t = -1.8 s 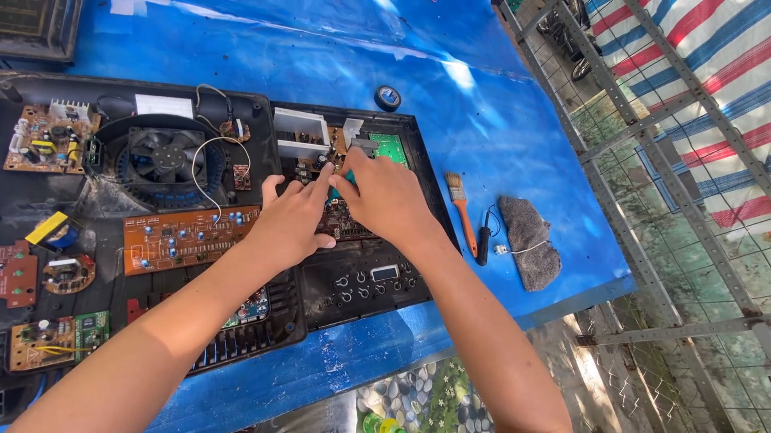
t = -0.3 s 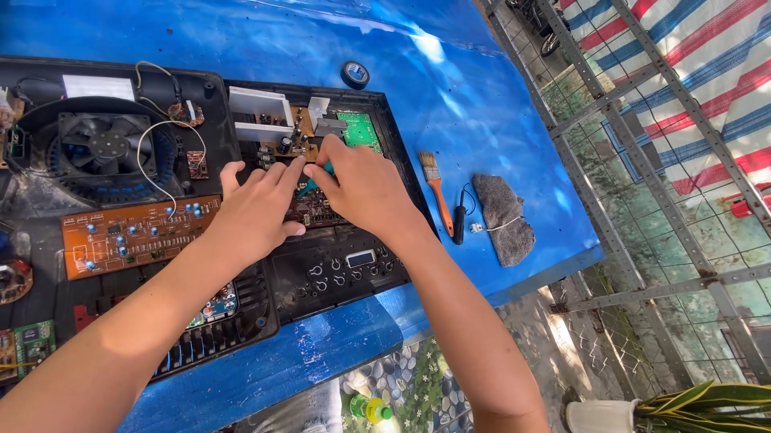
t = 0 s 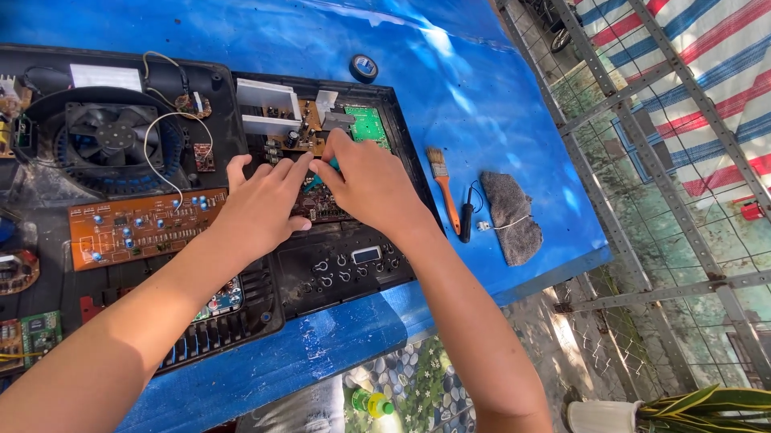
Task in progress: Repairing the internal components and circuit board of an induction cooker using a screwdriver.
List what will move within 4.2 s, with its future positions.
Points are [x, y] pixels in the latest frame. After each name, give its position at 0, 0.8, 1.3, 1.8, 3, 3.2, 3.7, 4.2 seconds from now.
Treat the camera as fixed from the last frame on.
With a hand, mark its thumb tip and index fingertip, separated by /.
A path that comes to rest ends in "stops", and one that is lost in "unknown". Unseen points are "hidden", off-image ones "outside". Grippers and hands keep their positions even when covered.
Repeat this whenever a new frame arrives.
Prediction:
teal-handled screwdriver: [320, 176] [324, 176] [324, 176] [383, 116] [308, 174] [307, 172] hidden hidden
left hand: [300, 225]/[305, 160] [303, 225]/[308, 163] [304, 225]/[307, 161] [311, 228]/[297, 146] [304, 226]/[293, 144] stops
right hand: [317, 163]/[326, 163] [322, 167]/[328, 165] [322, 168]/[327, 164] [384, 94]/[385, 89] [309, 177]/[309, 183] [310, 178]/[317, 184] [309, 173]/[316, 181] [310, 167]/[314, 175]

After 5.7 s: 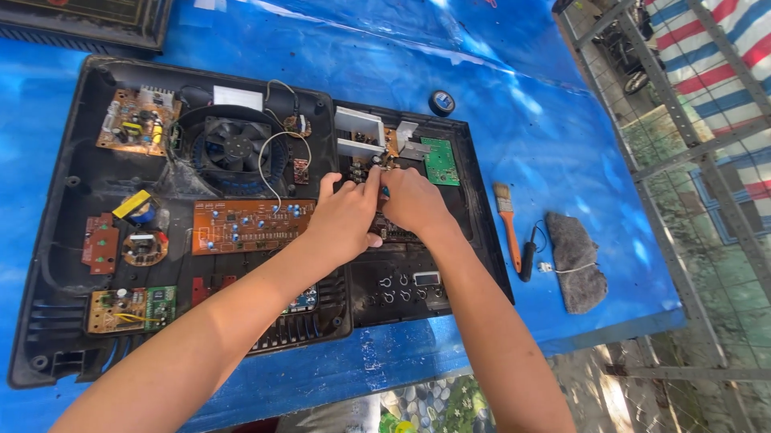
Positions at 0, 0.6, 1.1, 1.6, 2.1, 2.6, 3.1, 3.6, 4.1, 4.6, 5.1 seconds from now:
right hand: [394, 200]/[380, 191] [387, 211]/[377, 206] [382, 215]/[378, 209] [387, 209]/[384, 206] [388, 205]/[381, 201] [384, 201]/[378, 194] [387, 202]/[376, 195] [385, 207]/[374, 202] [384, 207]/[378, 201] [385, 201]/[380, 201] [391, 205]/[381, 202]

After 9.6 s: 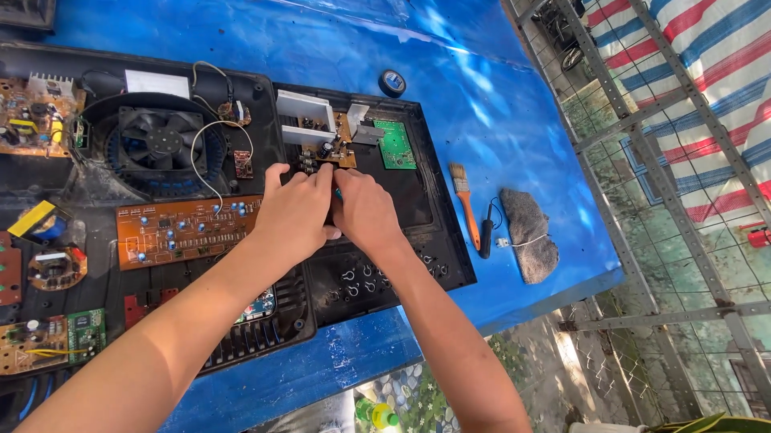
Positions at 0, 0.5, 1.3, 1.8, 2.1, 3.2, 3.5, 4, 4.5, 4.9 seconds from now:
teal-handled screwdriver: [339, 194] [348, 215] [344, 217] [346, 215] [347, 216] [352, 196] [353, 200] [354, 196] [352, 199] [350, 210]
right hand: [336, 198]/[336, 197] [334, 215]/[324, 208] [337, 219]/[328, 214] [338, 218]/[329, 214] [339, 218]/[329, 215] [336, 198]/[328, 192] [337, 200]/[333, 196] [336, 191]/[330, 191] [339, 197]/[332, 198] [342, 208]/[334, 207]

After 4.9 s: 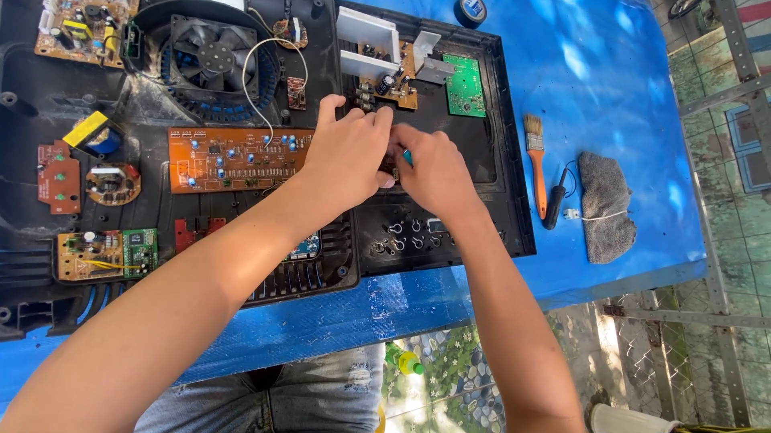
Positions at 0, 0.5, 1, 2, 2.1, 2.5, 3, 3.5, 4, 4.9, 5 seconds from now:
teal-handled screwdriver: [407, 156] [405, 148] [402, 143] [404, 139] [405, 134] [398, 129] [396, 133] [395, 132] [397, 134] [397, 142] [396, 142]
right hand: [399, 154]/[390, 151] [389, 156]/[390, 143] [396, 145]/[391, 139] [391, 147]/[389, 141] [391, 145]/[386, 135] [394, 143]/[385, 125] [392, 150]/[386, 136] [389, 147]/[387, 139] [387, 149]/[390, 132] [391, 142]/[393, 144] [391, 142]/[393, 145]

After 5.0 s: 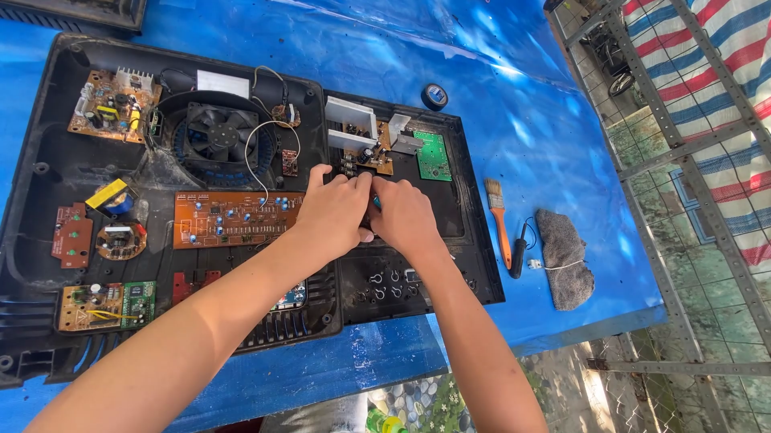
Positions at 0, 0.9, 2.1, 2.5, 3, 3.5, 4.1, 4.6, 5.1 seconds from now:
teal-handled screwdriver: [376, 203] [383, 177] [385, 184] [386, 176] stops
right hand: [372, 203]/[373, 206] [382, 190]/[370, 184] [378, 189]/[369, 194] [369, 194]/[367, 186] [368, 192]/[369, 193] stops

